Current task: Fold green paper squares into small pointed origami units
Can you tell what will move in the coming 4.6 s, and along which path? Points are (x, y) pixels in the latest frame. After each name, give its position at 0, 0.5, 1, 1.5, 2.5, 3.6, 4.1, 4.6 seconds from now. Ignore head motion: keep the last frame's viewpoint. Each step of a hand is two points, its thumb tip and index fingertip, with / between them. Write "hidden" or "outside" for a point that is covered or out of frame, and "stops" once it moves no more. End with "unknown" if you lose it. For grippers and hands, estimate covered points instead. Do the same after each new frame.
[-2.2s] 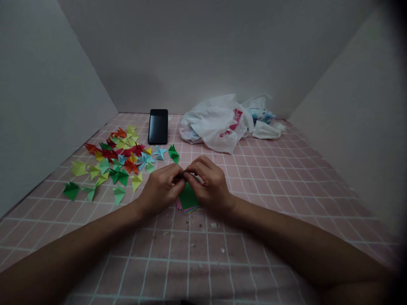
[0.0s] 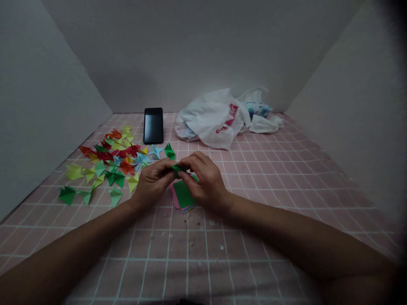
small folded green paper piece: (176, 169) (178, 170) (177, 169) (177, 168) (177, 169) (177, 169) (179, 160) (178, 165)
left hand: (179, 172)/(181, 172) (177, 172)/(178, 177) (177, 172)/(177, 177) (175, 170)/(177, 174) (174, 170)/(175, 176) (174, 170)/(176, 175) (173, 166)/(174, 167) (172, 168)/(174, 174)
right hand: (180, 170)/(178, 170) (182, 169)/(182, 175) (181, 168)/(179, 172) (180, 169)/(182, 174) (181, 169)/(180, 174) (181, 169)/(182, 175) (187, 161)/(188, 166) (180, 169)/(183, 169)

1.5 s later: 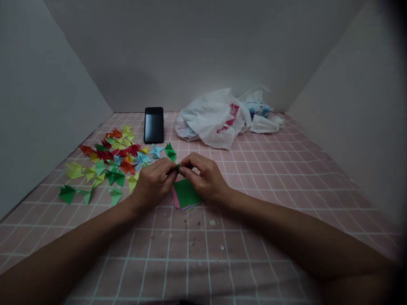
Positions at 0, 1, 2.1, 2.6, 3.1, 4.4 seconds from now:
small folded green paper piece: (177, 168) (178, 168) (177, 168) (180, 160) (178, 164) (180, 166)
right hand: (181, 168)/(183, 173) (181, 169)/(181, 174) (182, 169)/(182, 174) (187, 161)/(189, 166) (180, 168)/(183, 169) (186, 172)/(181, 163)

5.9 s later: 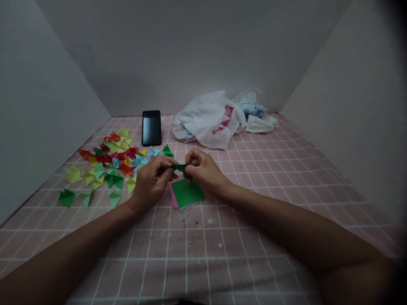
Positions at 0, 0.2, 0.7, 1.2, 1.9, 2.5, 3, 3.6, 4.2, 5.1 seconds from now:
small folded green paper piece: (179, 167) (178, 165) (178, 167) (176, 168) (175, 167) (177, 170) (177, 172) (178, 174) (179, 174) (181, 179)
left hand: (174, 169)/(172, 171) (177, 164)/(169, 164) (177, 164)/(172, 163) (178, 168)/(172, 165) (175, 167)/(170, 163) (178, 171)/(172, 166) (180, 171)/(173, 166) (182, 171)/(175, 171) (180, 174)/(176, 169) (180, 173)/(177, 174)
right hand: (185, 171)/(188, 163) (183, 174)/(184, 165) (177, 170)/(186, 174) (176, 164)/(184, 175) (174, 166)/(183, 171) (176, 172)/(182, 167) (177, 172)/(182, 169) (177, 167)/(182, 170) (177, 168)/(183, 170) (177, 167)/(184, 175)

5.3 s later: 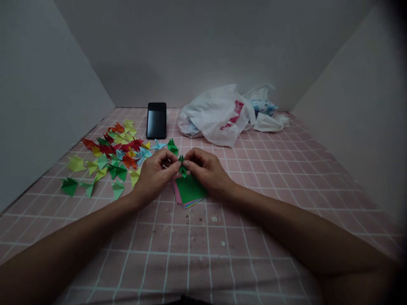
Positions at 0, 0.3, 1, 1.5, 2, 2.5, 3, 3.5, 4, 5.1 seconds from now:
small folded green paper piece: (182, 167) (183, 169) (180, 157) (183, 162) (183, 163) (182, 166) stops
left hand: (183, 163)/(177, 164) (183, 165)/(180, 160) (176, 156)/(168, 160) (186, 167)/(175, 162) (182, 159)/(176, 158) (184, 163)/(179, 163) (183, 162)/(180, 163) (184, 162)/(180, 162) (185, 164)/(182, 163) (186, 166)/(183, 162)

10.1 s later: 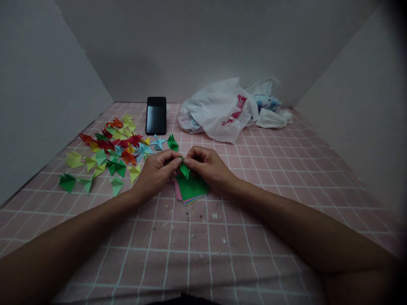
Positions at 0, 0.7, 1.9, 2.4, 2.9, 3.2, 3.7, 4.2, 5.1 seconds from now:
small folded green paper piece: (184, 169) (185, 172) (185, 169) (186, 162) (184, 164) (185, 164) (186, 158) (183, 160) (184, 165)
left hand: (184, 160)/(183, 164) (185, 159)/(183, 165) (183, 161)/(181, 164) (186, 160)/(180, 158) (186, 162)/(180, 158) (185, 160)/(179, 158) (187, 165)/(182, 158) (178, 159)/(179, 156) (186, 158)/(180, 160)
right hand: (181, 160)/(190, 164) (183, 161)/(190, 167) (184, 164)/(186, 165) (188, 159)/(191, 161) (186, 160)/(188, 161) (186, 159)/(189, 160) (189, 157)/(194, 158) (186, 155)/(190, 153) (185, 161)/(188, 165)

